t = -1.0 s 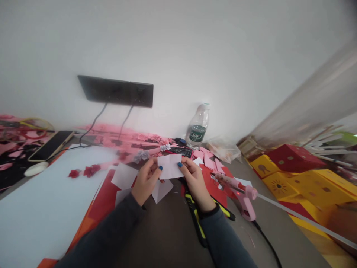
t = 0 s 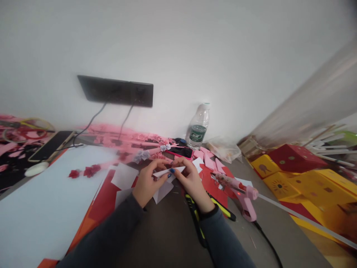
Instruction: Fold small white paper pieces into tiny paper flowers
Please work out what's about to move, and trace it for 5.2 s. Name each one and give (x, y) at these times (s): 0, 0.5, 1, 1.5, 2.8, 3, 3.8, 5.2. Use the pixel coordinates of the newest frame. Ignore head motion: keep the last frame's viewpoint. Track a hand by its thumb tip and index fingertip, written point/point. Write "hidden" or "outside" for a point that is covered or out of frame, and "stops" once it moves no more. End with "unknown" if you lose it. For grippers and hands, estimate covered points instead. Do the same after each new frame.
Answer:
small white paper square: (169, 172) (169, 174) (162, 166) (172, 174) (173, 164) (173, 163) (170, 165) (170, 170)
left hand: (167, 173)/(169, 165) (165, 172)/(166, 171) (158, 162)/(156, 163) (164, 173)/(163, 179) (170, 172)/(169, 164) (170, 172)/(169, 165) (164, 164)/(165, 165) (169, 172)/(167, 166)
right hand: (172, 167)/(173, 166) (171, 171)/(171, 172) (180, 162)/(180, 162) (178, 165)/(179, 169) (180, 165)/(173, 162) (181, 165)/(173, 159) (174, 168)/(169, 162) (174, 165)/(175, 169)

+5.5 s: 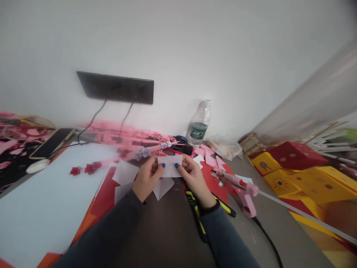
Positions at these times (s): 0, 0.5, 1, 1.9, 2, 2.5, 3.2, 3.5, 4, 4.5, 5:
small white paper square: (170, 166) (174, 168) (175, 168) (170, 171) (170, 171) (170, 172) (169, 177) (172, 173) (172, 174) (172, 174) (170, 178)
left hand: (167, 165)/(165, 164) (162, 167)/(171, 169) (171, 172)/(171, 171) (168, 167)/(167, 169) (168, 167)/(166, 169) (170, 167)/(167, 170) (168, 165)/(164, 175) (176, 172)/(175, 176) (178, 175)/(176, 176) (176, 173)/(175, 180) (171, 168)/(170, 179)
right hand: (175, 164)/(177, 165) (182, 161)/(180, 166) (176, 163)/(177, 161) (174, 163)/(174, 170) (174, 163)/(175, 171) (174, 164)/(174, 170) (172, 166)/(175, 173) (175, 163)/(180, 171) (175, 163)/(179, 171) (176, 163)/(180, 171) (173, 165)/(177, 173)

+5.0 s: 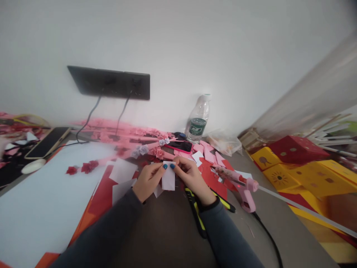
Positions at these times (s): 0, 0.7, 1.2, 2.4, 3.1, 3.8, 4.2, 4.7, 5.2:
small white paper square: (168, 176) (171, 183) (177, 172) (169, 167) (168, 167) (169, 167) (170, 166) (167, 162) (172, 159)
left hand: (169, 166)/(169, 177) (170, 172)/(160, 184) (168, 180)/(168, 193) (164, 165)/(166, 171) (161, 167)/(160, 169) (169, 172)/(174, 160) (169, 171)/(172, 159) (157, 156)/(160, 163) (159, 160)/(163, 153)
right hand: (171, 163)/(176, 170) (169, 167)/(170, 170) (180, 155)/(181, 161) (174, 163)/(175, 165) (174, 161)/(174, 166) (177, 158)/(175, 154) (177, 159)/(177, 151) (175, 160)/(176, 152) (180, 156)/(180, 153)

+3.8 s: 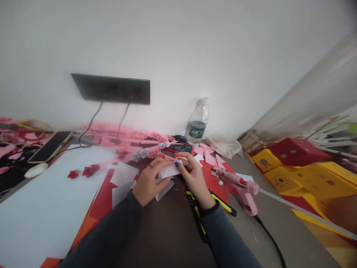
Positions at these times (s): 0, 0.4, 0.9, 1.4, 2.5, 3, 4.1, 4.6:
small white paper square: (170, 170) (171, 169) (168, 165) (173, 162) (170, 159) (171, 162) (169, 165) (169, 167)
left hand: (170, 175)/(174, 163) (170, 174)/(172, 163) (158, 160)/(160, 167) (160, 163)/(163, 157) (165, 170)/(167, 166) (162, 171)/(171, 168) stops
right hand: (177, 161)/(175, 157) (177, 162)/(177, 154) (175, 163)/(176, 155) (181, 159)/(181, 156) (179, 161)/(181, 161) (178, 162)/(181, 163) (176, 164)/(176, 163) (175, 165)/(176, 165)

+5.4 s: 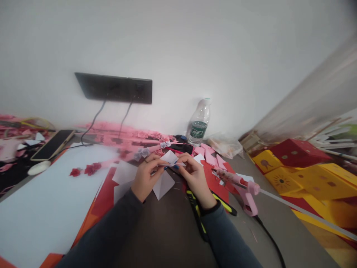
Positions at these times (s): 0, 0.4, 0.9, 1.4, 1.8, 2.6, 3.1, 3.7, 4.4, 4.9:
small white paper square: (170, 159) (171, 164) (171, 165) (171, 165) (171, 163) (171, 168) (170, 167) (169, 166) stops
left hand: (163, 166)/(170, 166) (165, 169)/(171, 169) (167, 167)/(166, 164) (171, 172)/(170, 165) (170, 171)/(170, 164) (171, 168)/(172, 170) (170, 168)/(171, 168) (168, 164)/(170, 162) stops
right hand: (177, 164)/(177, 166) (176, 165)/(178, 164) (174, 167)/(175, 166) (173, 167)/(176, 169) (172, 166)/(175, 168) (175, 164)/(177, 161) (172, 165)/(174, 165) (175, 166)/(173, 169) (170, 168)/(173, 169) (171, 165)/(172, 167)

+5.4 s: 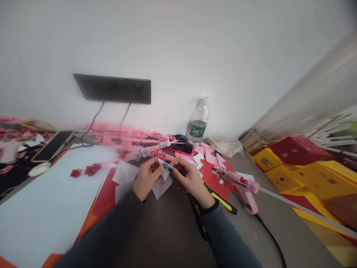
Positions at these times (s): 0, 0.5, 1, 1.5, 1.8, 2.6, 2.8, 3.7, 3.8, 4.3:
left hand: (168, 163)/(165, 168) (168, 165)/(168, 168) (169, 165)/(166, 172) (170, 166)/(168, 170) (173, 168)/(170, 171) (169, 164)/(164, 168) (168, 163)/(164, 167) (168, 163)/(166, 166) (169, 163)/(168, 166) (171, 169)/(169, 167)
right hand: (169, 167)/(169, 169) (170, 165)/(172, 170) (171, 166)/(172, 174) (173, 164)/(175, 172) (174, 163)/(177, 174) (173, 167)/(172, 164) (172, 168)/(169, 165) (169, 171)/(168, 171) (170, 168)/(172, 172) (174, 164)/(178, 170)

